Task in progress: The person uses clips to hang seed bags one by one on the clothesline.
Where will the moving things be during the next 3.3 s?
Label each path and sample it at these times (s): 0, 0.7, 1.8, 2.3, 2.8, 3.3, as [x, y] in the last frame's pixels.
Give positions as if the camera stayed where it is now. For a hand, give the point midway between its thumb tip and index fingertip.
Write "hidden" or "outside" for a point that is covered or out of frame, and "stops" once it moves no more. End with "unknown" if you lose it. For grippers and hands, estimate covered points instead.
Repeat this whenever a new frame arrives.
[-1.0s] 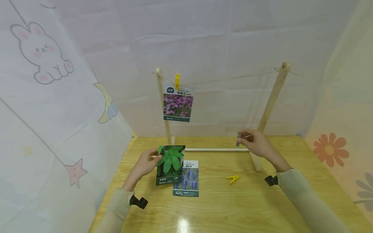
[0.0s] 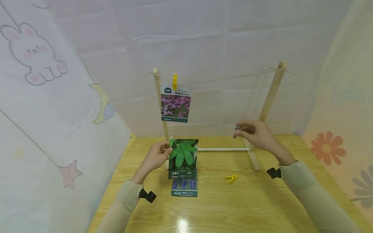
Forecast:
green leaf seed bag: [183, 159] [193, 152] [200, 142] [202, 134] [204, 131] [206, 126]
gray clothespin: [236, 131] [237, 124] [236, 111] [234, 107] [235, 101] [233, 94]
left hand: [176, 149] [186, 141] [192, 131] [194, 123] [196, 121] [197, 116]
right hand: [240, 130] [240, 122] [239, 107] [238, 103] [238, 96] [237, 89]

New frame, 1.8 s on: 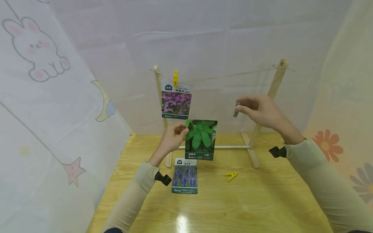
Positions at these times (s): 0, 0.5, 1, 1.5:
green leaf seed bag: [201, 140] [203, 131] [205, 129] [207, 124]
gray clothespin: [237, 109] [235, 105] [236, 99] [234, 92]
left hand: [193, 129] [195, 121] [196, 118] [198, 113]
right hand: [240, 105] [239, 100] [239, 94] [238, 87]

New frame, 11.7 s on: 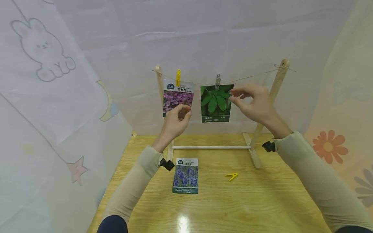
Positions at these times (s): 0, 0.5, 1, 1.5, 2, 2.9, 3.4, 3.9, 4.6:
left hand: [195, 111] [191, 119] [190, 125] [187, 133] [185, 140] [184, 151] [185, 157] [186, 160] [185, 163]
right hand: [236, 95] [237, 110] [236, 122] [235, 133] [233, 143] [231, 159] [231, 167] [229, 172] [229, 176]

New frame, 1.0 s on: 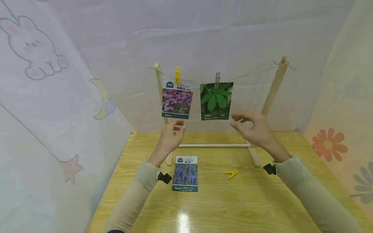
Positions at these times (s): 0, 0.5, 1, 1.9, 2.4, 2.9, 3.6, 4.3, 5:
left hand: [189, 124] [186, 133] [185, 140] [183, 151] [185, 157] [185, 160] [184, 163] [185, 168] [183, 168]
right hand: [236, 120] [235, 132] [233, 143] [232, 159] [231, 167] [230, 172] [230, 176] stops

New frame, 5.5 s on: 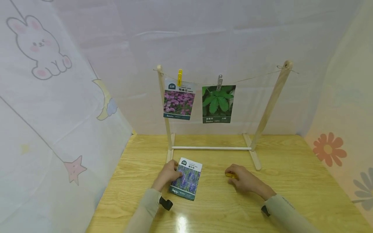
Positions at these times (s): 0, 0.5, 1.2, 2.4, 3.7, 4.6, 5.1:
lavender seed bag: [186, 179] [186, 179] [188, 179] [197, 171] [214, 156] [220, 149] [225, 147]
yellow clothespin: [231, 175] [228, 171] [233, 170] [239, 163] [246, 152] [252, 142] [258, 134]
left hand: [184, 170] [183, 169] [186, 168] [194, 162] [209, 149] [214, 142] [218, 140]
right hand: [231, 178] [231, 172] [234, 168] [242, 161] [250, 150] [255, 139] [261, 132]

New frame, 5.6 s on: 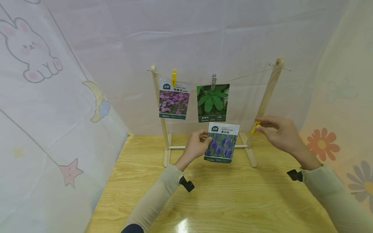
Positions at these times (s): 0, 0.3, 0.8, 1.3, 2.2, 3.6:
lavender seed bag: [222, 142] [223, 139] [228, 137] [231, 131] [237, 119] [244, 106]
yellow clothespin: [256, 127] [257, 123] [258, 116] [260, 110] [264, 94] [260, 75]
left hand: [216, 135] [217, 134] [222, 130] [225, 125] [231, 114] [237, 100]
right hand: [261, 125] [262, 121] [264, 114] [267, 106] [271, 89] [268, 66]

